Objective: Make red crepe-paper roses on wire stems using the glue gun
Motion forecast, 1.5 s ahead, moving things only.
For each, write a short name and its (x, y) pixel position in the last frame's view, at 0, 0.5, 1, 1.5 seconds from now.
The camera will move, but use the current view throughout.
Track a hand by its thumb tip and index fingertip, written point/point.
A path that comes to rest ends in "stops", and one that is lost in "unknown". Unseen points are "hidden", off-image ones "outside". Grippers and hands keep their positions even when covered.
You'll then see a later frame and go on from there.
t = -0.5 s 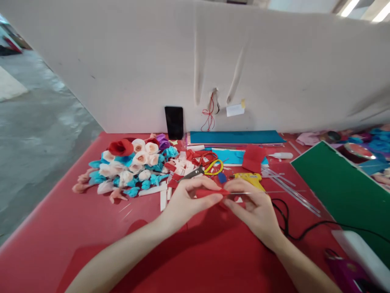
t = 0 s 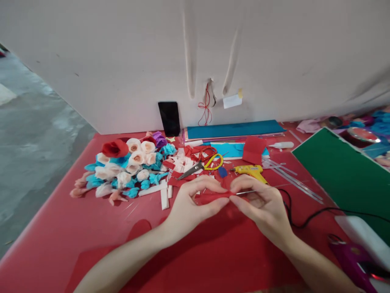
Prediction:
rolled red crepe-paper bud: (213, 197) (214, 197) (207, 194) (201, 184)
thin wire stem: (245, 192) (244, 194) (240, 188) (229, 176)
left hand: (228, 201)/(226, 197) (225, 199)/(228, 196) (217, 195)/(218, 193) (211, 183)/(210, 179)
right hand: (229, 195)/(233, 195) (230, 196)/(232, 193) (237, 197)/(234, 207) (259, 175)/(261, 170)

